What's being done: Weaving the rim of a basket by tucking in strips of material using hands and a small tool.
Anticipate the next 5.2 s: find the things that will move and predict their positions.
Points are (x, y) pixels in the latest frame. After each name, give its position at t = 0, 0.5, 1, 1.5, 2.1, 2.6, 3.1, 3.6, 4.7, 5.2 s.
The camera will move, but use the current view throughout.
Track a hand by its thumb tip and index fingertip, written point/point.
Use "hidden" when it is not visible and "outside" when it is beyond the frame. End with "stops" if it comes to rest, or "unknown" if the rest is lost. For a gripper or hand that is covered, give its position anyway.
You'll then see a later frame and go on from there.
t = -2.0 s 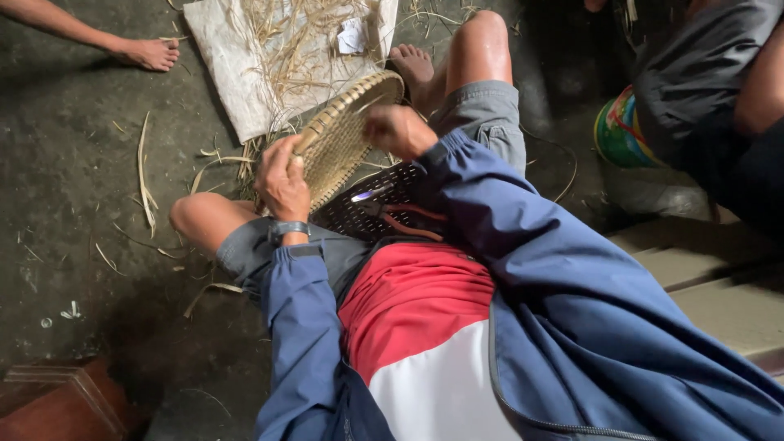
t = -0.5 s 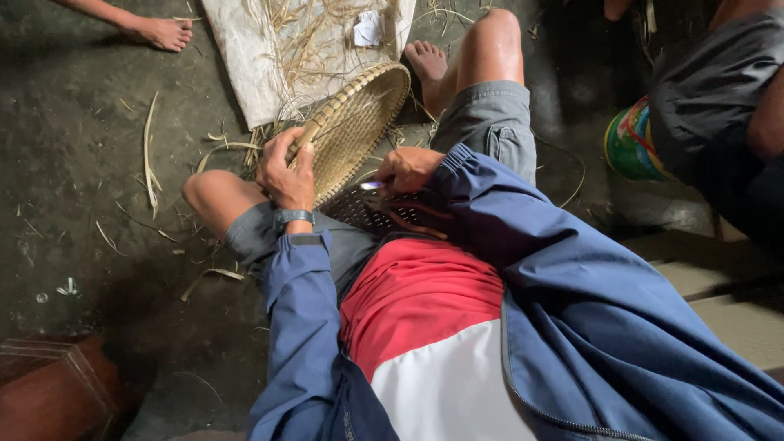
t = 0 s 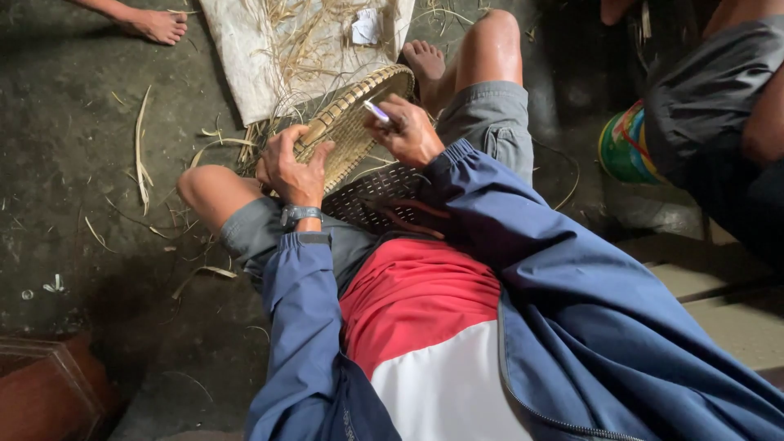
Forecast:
small purple-handled tool: (377, 111) (345, 154) (360, 116) (374, 112) (379, 106) (370, 110) (365, 172) (396, 188) hidden hidden
left hand: (339, 142)/(307, 131) (320, 140)/(307, 133) (316, 148)/(309, 137) (319, 143)/(306, 140) (319, 139)/(311, 145) (317, 147)/(305, 134) (318, 150)/(304, 138) (351, 214)/(354, 205) (366, 221)/(367, 225) (377, 221)/(379, 228)
right hand: (371, 137)/(368, 127) (352, 155)/(358, 156) (363, 122)/(371, 122) (383, 116)/(384, 130) (385, 114)/(391, 126) (378, 122)/(379, 119) (349, 183)/(358, 178) (383, 198)/(385, 194) (399, 202)/(397, 197) (398, 190)/(393, 187)

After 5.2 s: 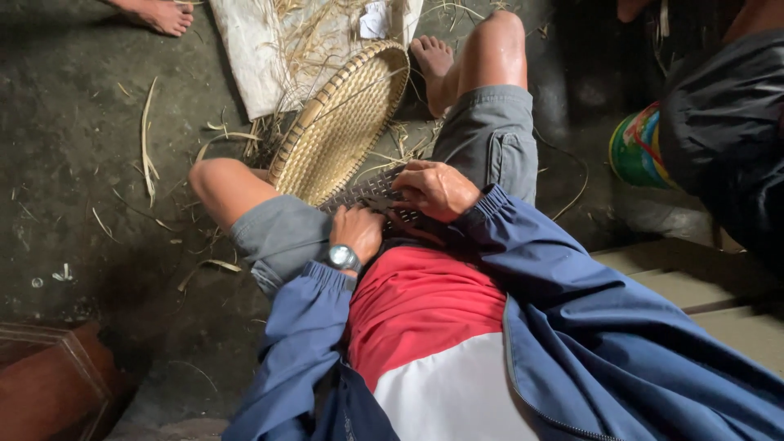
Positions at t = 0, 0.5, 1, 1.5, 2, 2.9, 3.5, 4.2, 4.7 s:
round woven bamboo basket: (339, 123) (339, 123) (339, 123) (343, 114) (356, 124) (362, 137) (365, 141) (361, 140) (340, 126)
small knife with wooden handle: hidden hidden hidden (396, 177) (399, 152) (380, 162) (375, 157) (379, 145) (380, 135)
left hand: (378, 221)/(380, 228) (363, 221)/(371, 219) (379, 226)/(378, 212) (292, 119)/(286, 104) (323, 135)/(320, 123) (361, 156)/(337, 144) (360, 159)/(342, 146) (363, 159)/(348, 147) (344, 132)/(343, 114)
right hand: (399, 193)/(395, 189) (391, 188)/(387, 183) (383, 241)/(379, 231) (389, 189)/(389, 211) (393, 158)/(392, 159) (373, 158)/(382, 174) (372, 154)/(390, 176) (381, 159)/(364, 128) (383, 141)/(373, 117)

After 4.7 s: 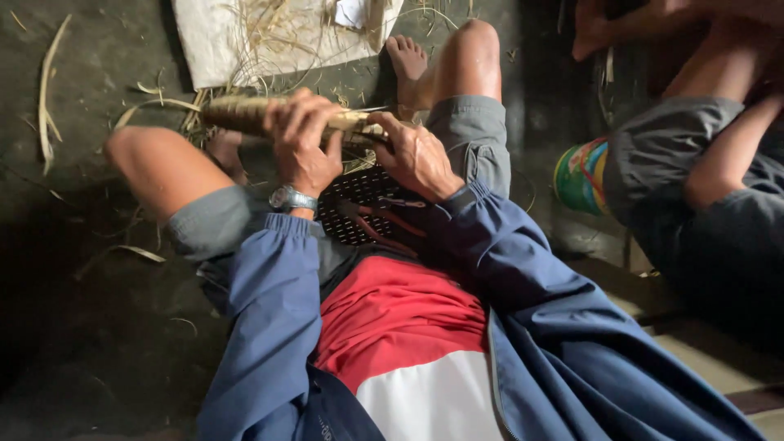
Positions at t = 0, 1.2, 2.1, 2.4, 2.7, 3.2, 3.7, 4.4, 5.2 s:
round woven bamboo basket: (312, 119) (290, 86) (320, 65) (328, 71) (333, 75) (329, 73) stops
small knife with wooden handle: (371, 138) (375, 101) (375, 81) (382, 84) (382, 87) (386, 78) (389, 78) (387, 75) (383, 75)
left hand: (332, 130)/(337, 111) (374, 100)/(370, 90) (382, 86)/(380, 72) (361, 63)/(379, 70) (376, 65)/(377, 70) (381, 80)/(377, 83) (383, 80)/(380, 86) (384, 78)/(381, 84) (377, 77)/(373, 85)
right hand: (374, 146)/(366, 118) (377, 110)/(374, 79) (371, 93)/(374, 68) (375, 96)/(381, 73) (377, 96)/(380, 78) (383, 85)/(392, 64) (389, 86)/(396, 70) (385, 82)/(388, 70) (386, 84)/(388, 57)

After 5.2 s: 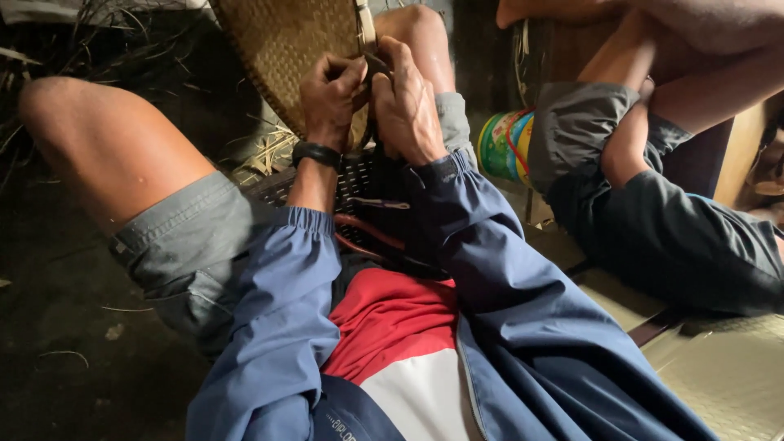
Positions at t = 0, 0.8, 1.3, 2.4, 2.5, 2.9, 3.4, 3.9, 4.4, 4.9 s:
round woven bamboo basket: (292, 49) (289, 53) (291, 54) (291, 56) (292, 52) (293, 54) (287, 48) (293, 31) (293, 40) (292, 45)
left hand: (362, 62)/(355, 71) (366, 64)/(363, 72) (369, 66)/(365, 71) (372, 68)/(365, 72) (372, 66)/(366, 71) (367, 60)/(362, 77) (368, 61)/(357, 73) (360, 56)/(364, 61) (373, 66)/(370, 56) (376, 64)/(370, 59)
right hand: (384, 78)/(382, 42) (379, 71)/(375, 41) (382, 77)/(376, 43) (384, 74)/(375, 39) (384, 74)/(374, 40) (377, 67)/(375, 47) (375, 67)/(374, 47) (371, 57)/(376, 60) (384, 71)/(377, 51) (382, 72)/(371, 48)

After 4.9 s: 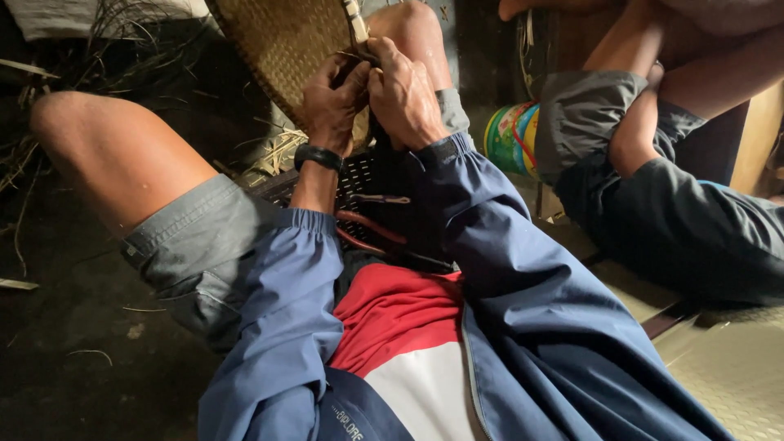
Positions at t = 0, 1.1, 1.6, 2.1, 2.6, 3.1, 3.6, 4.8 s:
round woven bamboo basket: (288, 47) (290, 51) (285, 51) (280, 29) (274, 29) (250, 37) (231, 52) (264, 126)
small knife with wooden handle: (368, 58) (369, 53) (369, 55) (398, 94) (395, 90) (403, 90) hidden (363, 248)
left hand: (370, 61)/(365, 56) (364, 58)/(363, 68) (362, 54)/(362, 65) (328, 36)/(327, 53) (290, 53)/(293, 62) (264, 72)/(264, 64) (247, 59)/(238, 43) (278, 119)/(259, 130)
right hand: (377, 69)/(365, 45) (373, 65)/(374, 58) (373, 64)/(367, 52) (396, 107)/(387, 79) (393, 103)/(385, 77) (401, 102)/(393, 75) (393, 227)/(366, 205) (338, 180)/(330, 151)

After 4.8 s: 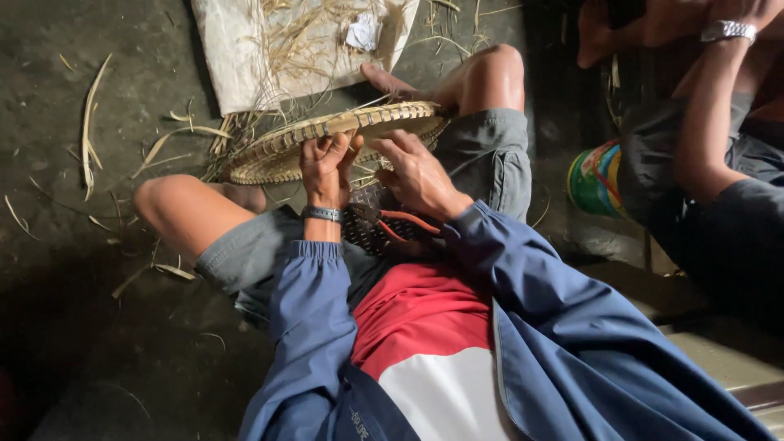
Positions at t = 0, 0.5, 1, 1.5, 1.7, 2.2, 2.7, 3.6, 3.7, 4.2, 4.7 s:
round woven bamboo basket: (333, 141) (353, 144) (357, 157) (363, 156) (361, 155) (364, 156) (360, 155) (344, 161) stops
small purple-handled tool: (427, 202) (427, 202) (427, 202) (427, 202) (427, 202) (427, 202) (415, 178) (390, 150) (388, 153) (382, 153) (354, 142)
left hand: (342, 135)/(330, 144) (329, 138)/(337, 148) (354, 160)/(354, 166) (365, 157)/(360, 162) (362, 162)/(350, 165) (348, 154)/(352, 163) (345, 156)/(352, 165) (342, 158)/(360, 168) (342, 158)/(360, 168) (344, 158)/(363, 167) (346, 157)/(368, 166)
right hand: (376, 175)/(371, 152) (427, 127)/(434, 134) (443, 132)/(449, 139) (424, 157)/(424, 154) (418, 171)/(418, 168) (434, 139)/(435, 138) (416, 206)/(422, 197) (396, 151)/(399, 146) (395, 153)/(397, 149) (397, 145)/(400, 153) (384, 126)/(392, 144)

